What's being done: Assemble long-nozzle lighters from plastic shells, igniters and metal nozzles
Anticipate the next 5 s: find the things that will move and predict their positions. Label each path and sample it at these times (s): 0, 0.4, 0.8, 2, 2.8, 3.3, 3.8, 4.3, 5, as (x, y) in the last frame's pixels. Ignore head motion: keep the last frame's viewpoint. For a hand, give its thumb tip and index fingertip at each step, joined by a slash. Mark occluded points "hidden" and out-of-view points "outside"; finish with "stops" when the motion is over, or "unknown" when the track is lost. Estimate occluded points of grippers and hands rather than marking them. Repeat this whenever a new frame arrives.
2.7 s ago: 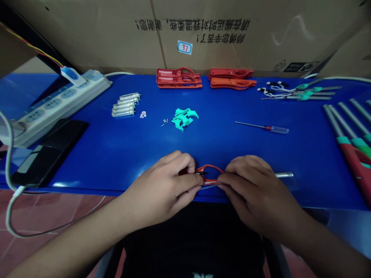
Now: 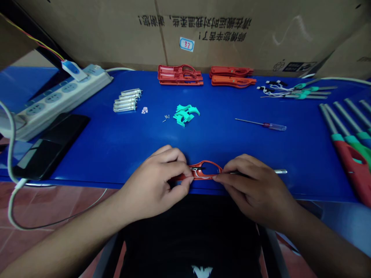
red lighter shell with long metal nozzle: (209, 170) (210, 170) (210, 170) (206, 171) (205, 170) (206, 162) (201, 162) stops
teal plastic trigger: hidden hidden hidden hidden hidden hidden (206, 106) (200, 127) (203, 156)
left hand: (189, 179)/(192, 183) (198, 181)/(208, 178) (200, 181)/(206, 180) (189, 179)/(194, 183) (187, 183)/(193, 174) (181, 174)/(188, 165) (191, 102)/(191, 93) (202, 123)/(195, 129) (194, 172)/(199, 167)
right hand: (226, 180)/(213, 178) (224, 179)/(213, 178) (224, 179)/(214, 178) (212, 180)/(205, 180) (211, 182)/(197, 179) (223, 128)/(216, 123) (211, 108)/(205, 104) (207, 129)/(204, 132) (217, 161)/(219, 168)

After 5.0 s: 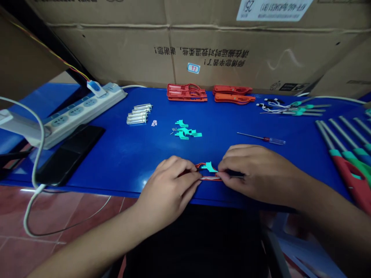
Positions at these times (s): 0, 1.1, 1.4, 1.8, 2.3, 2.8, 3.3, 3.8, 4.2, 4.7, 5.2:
red lighter shell with long metal nozzle: (209, 173) (208, 174) (206, 173) (204, 173) (203, 172) (202, 173) (201, 172) (200, 171) (198, 171) (198, 170) (198, 165)
teal plastic trigger: (209, 167) (206, 168) (208, 172) (205, 172) (204, 171) (201, 173) (200, 172) (199, 171) (198, 172) (198, 170) (197, 165)
left hand: (200, 183)/(205, 178) (198, 181)/(201, 180) (198, 193)/(204, 189) (193, 181)/(197, 159) (195, 182)/(200, 174) (183, 182)/(197, 171) (187, 181)/(191, 163) (186, 182)/(193, 172) (186, 182)/(193, 173) (187, 180)/(192, 157) (191, 174)/(197, 162)
right hand: (222, 173)/(224, 180) (218, 175)/(220, 181) (222, 178)/(222, 185) (217, 177)/(222, 185) (214, 178)/(217, 184) (212, 181)/(211, 186) (210, 177)/(210, 180) (209, 178)/(213, 187) (206, 174)/(208, 184) (204, 171)/(205, 180) (202, 167)/(203, 175)

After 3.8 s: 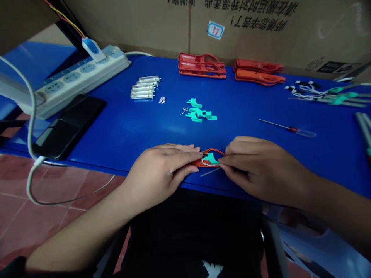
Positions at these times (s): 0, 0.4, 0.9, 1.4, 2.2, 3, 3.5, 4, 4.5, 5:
red lighter shell with long metal nozzle: (213, 158) (211, 158) (211, 156) (211, 151) (212, 153) (214, 150) (216, 151) (215, 154) (219, 153) (221, 154)
teal plastic trigger: (211, 158) (210, 159) (210, 156) (210, 151) (210, 151) (212, 150) (214, 151) (212, 154) (214, 152) (216, 155)
left hand: (197, 168)/(205, 158) (197, 168)/(204, 160) (198, 166)/(206, 141) (202, 160)/(210, 148) (202, 159)/(211, 146) (202, 158)/(211, 142) (202, 160)/(209, 150) (201, 161)/(211, 151) (201, 160)/(208, 149) (208, 161)/(220, 150)
right hand: (223, 166)/(226, 176) (220, 161)/(221, 172) (218, 159)/(217, 168) (216, 154)/(216, 163) (218, 152)/(219, 159) (223, 155)/(220, 161) (221, 154)/(221, 161) (221, 158)/(223, 166) (238, 156)/(231, 157) (237, 165)/(225, 165)

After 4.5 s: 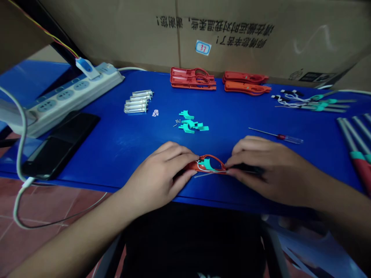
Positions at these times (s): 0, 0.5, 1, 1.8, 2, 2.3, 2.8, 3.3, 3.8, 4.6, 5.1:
teal plastic trigger: (207, 164) (209, 167) (206, 164) (203, 159) (203, 160) (204, 160) (204, 160) (206, 163) (210, 162) (206, 147) (206, 147)
left hand: (195, 173)/(201, 161) (202, 174)/(212, 162) (206, 173)/(215, 156) (201, 170)/(203, 155) (202, 169)/(206, 155) (202, 170)/(206, 154) (202, 170)/(205, 154) (200, 173)/(199, 162) (198, 174)/(199, 161) (196, 176)/(198, 164) (196, 176)/(198, 165)
right hand: (230, 167)/(224, 168) (230, 176)/(219, 176) (216, 172)/(216, 173) (220, 168)/(213, 172) (218, 165)/(214, 172) (215, 163)/(216, 170) (216, 164)/(217, 169) (217, 168)/(214, 174) (222, 168)/(219, 169) (213, 161)/(206, 160) (211, 162)/(207, 161)

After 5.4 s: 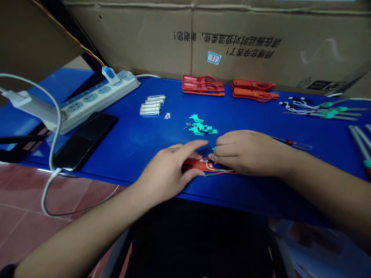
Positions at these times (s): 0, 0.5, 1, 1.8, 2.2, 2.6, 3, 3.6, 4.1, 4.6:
teal plastic trigger: (214, 149) (214, 149) (224, 145) (222, 165) (220, 162) (214, 163) stops
left hand: (203, 172)/(208, 143) (204, 172)/(206, 153) (204, 172)/(207, 161) (205, 172)/(209, 154) (204, 171)/(208, 158) (204, 171)/(208, 159) (202, 168)/(210, 159) (205, 168)/(213, 170) (205, 169)/(212, 173) (205, 169)/(211, 169)
right hand: (219, 162)/(217, 163) (222, 156)/(216, 155) (233, 149)/(227, 151) (234, 165)/(231, 169) (232, 164)/(232, 171) (225, 169)/(223, 175) (226, 169)/(223, 172) (227, 169)/(231, 176) (227, 173)/(227, 177) (226, 166)/(222, 176)

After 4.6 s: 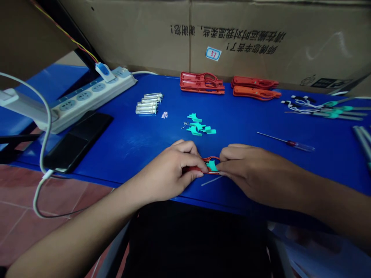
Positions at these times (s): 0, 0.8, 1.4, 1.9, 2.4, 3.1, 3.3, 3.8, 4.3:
left hand: (202, 172)/(209, 171) (203, 171)/(213, 158) (201, 171)/(212, 156) (203, 171)/(213, 157) (203, 170)/(214, 156) (200, 170)/(211, 159) (202, 171)/(213, 165) (197, 170)/(214, 156) (203, 176)/(203, 165)
right hand: (224, 169)/(220, 179) (223, 166)/(218, 174) (226, 171)/(219, 172) (223, 170)/(217, 173) (225, 169)/(220, 175) (218, 164)/(217, 172) (219, 164)/(214, 169) (238, 163)/(229, 161) (233, 173)/(224, 166)

